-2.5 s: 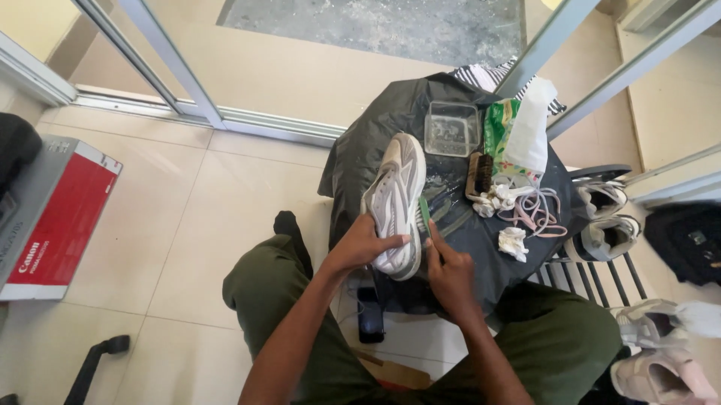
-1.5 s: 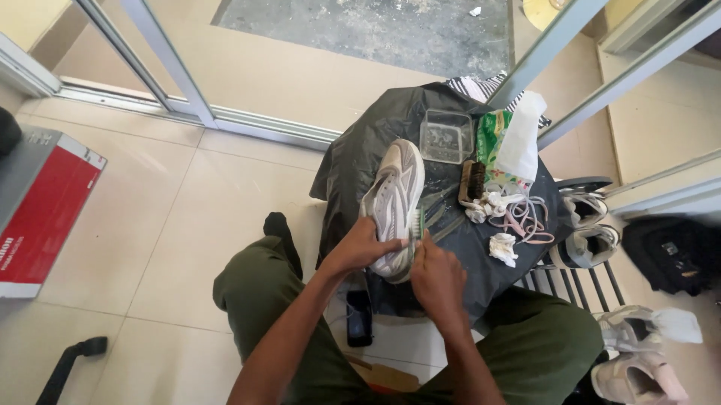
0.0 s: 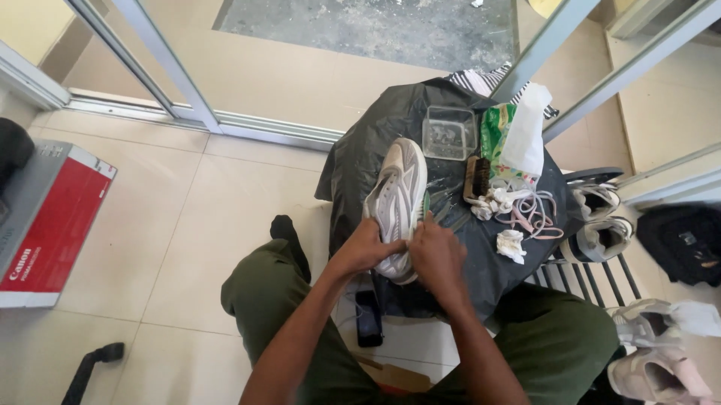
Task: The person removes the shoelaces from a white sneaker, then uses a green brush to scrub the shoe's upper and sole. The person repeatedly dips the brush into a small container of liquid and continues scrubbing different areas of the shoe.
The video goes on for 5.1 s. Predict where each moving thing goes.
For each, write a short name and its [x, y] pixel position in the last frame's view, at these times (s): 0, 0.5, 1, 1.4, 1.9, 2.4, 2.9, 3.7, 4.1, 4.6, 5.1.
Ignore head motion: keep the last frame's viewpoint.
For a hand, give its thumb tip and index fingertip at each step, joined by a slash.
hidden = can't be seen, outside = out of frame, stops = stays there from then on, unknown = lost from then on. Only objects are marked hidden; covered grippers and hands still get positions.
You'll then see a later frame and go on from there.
green scrub brush: [426, 206] [426, 201] [424, 205] [421, 226] [421, 231] [421, 227] [422, 226] [422, 165] [420, 190] [414, 144] [409, 145]
left hand: [411, 238]/[397, 237] [416, 234]/[404, 235] [413, 234]/[400, 237] [409, 238]/[398, 205] [409, 234]/[401, 228] [410, 240]/[399, 216] [412, 244]/[401, 211] [416, 240]/[405, 228] [417, 237]/[405, 228] [416, 233]/[401, 238] [415, 236]/[402, 236]
right hand: [419, 224]/[427, 218] [418, 214]/[426, 210] [417, 221]/[425, 216] [415, 256]/[425, 233] [410, 263]/[422, 246] [411, 257]/[422, 239] [413, 264]/[425, 236] [418, 199]/[423, 171] [417, 229]/[421, 199] [416, 178]/[414, 154] [414, 177]/[410, 156]

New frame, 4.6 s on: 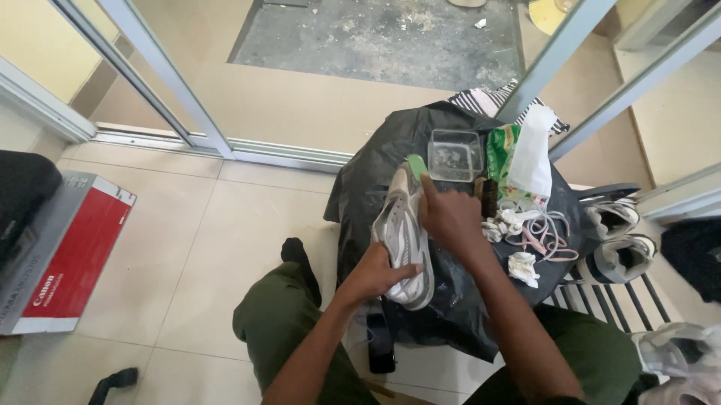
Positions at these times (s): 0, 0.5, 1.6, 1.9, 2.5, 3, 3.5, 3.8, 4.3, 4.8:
green scrub brush: [418, 169] [413, 170] [402, 251] [419, 183] [421, 192] [415, 261] [422, 226] [428, 276] [419, 303] [420, 299]
left hand: [421, 261]/[407, 265] [421, 263]/[407, 263] [416, 264]/[414, 242] [423, 266]/[415, 248] [422, 265]/[409, 244] [395, 230]/[390, 252] [392, 227]/[381, 254] [394, 230]/[385, 254] [391, 228]/[392, 250] [394, 230]/[396, 251]
right hand: [421, 203]/[419, 179] [419, 202]/[415, 180] [417, 291]/[414, 262] [428, 216]/[420, 195] [433, 224]/[424, 200] [426, 303]/[426, 275] [429, 264]/[429, 238] [435, 318]/[436, 290] [423, 345]/[425, 318] [416, 339]/[423, 315]

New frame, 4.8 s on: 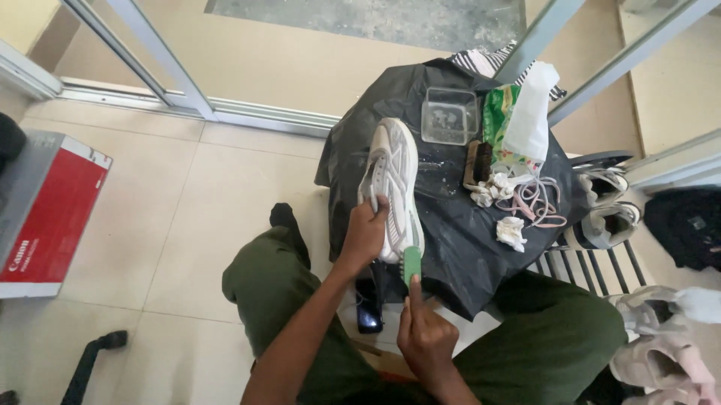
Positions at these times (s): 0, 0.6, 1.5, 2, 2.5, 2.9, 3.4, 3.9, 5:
white and grey sneaker: [391, 190] [391, 192] [389, 194] [386, 195] [398, 182] [403, 159] [401, 149] [400, 147] [393, 144]
green scrub brush: [411, 264] [416, 267] [413, 261] [412, 264] [431, 224] [424, 237] [417, 231] [435, 185] [441, 106]
left hand: [384, 194]/[387, 216] [379, 193]/[388, 217] [381, 198]/[387, 210] [377, 195]/[377, 224] [393, 189]/[404, 208] [392, 159]/[396, 169] [386, 142]/[397, 170] [407, 166]/[392, 172] [404, 218]/[379, 210]
right hand: [406, 304]/[414, 280] [414, 305]/[416, 281] [404, 301]/[415, 278] [403, 302]/[413, 281] [426, 269]/[435, 244] [421, 278]/[430, 255] [416, 266]/[416, 244] [432, 221]/[435, 198] [450, 115]/[459, 122]

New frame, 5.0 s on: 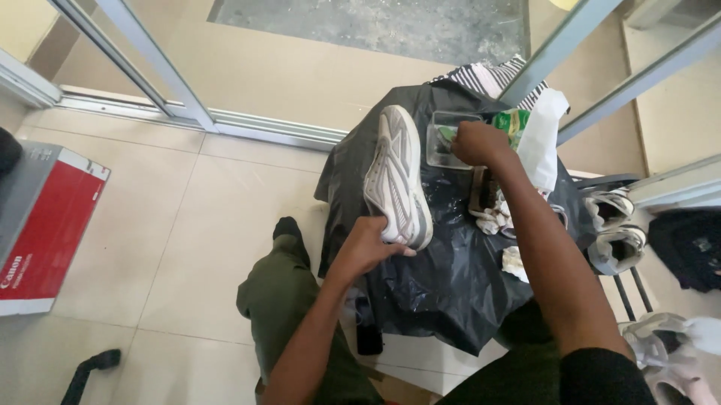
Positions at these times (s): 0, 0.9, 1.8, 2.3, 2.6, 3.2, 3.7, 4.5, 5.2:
green scrub brush: [447, 135] [439, 240] [431, 259] [431, 249] [424, 204] [428, 207] [426, 211] [423, 205] [421, 253]
left hand: [408, 255]/[382, 245] [413, 252]/[381, 248] [411, 248]/[391, 248] stops
right hand: [456, 145]/[464, 152] [433, 280]/[441, 257] [425, 296]/[425, 275] [427, 289]/[425, 266] [425, 242]/[425, 219] [430, 246]/[427, 222] [427, 250]/[425, 225] [422, 247]/[419, 221] [423, 294]/[419, 272]

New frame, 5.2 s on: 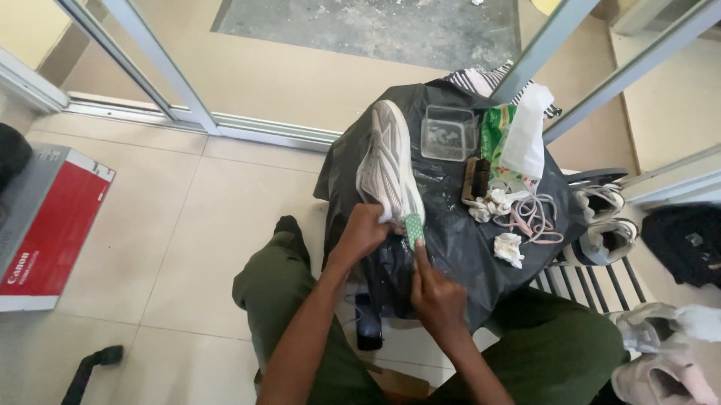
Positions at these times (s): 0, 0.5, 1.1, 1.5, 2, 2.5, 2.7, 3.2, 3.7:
green scrub brush: [413, 231] [412, 221] [414, 230] [411, 197] [412, 181] [417, 189] [413, 230] [413, 232] [408, 226]
right hand: [416, 270]/[412, 247] [411, 261]/[408, 237] [414, 269]/[411, 246] [410, 239]/[409, 213] [410, 219]/[412, 194] [412, 231]/[420, 200] [408, 272]/[414, 244] [416, 276]/[411, 246] [415, 268]/[407, 239]

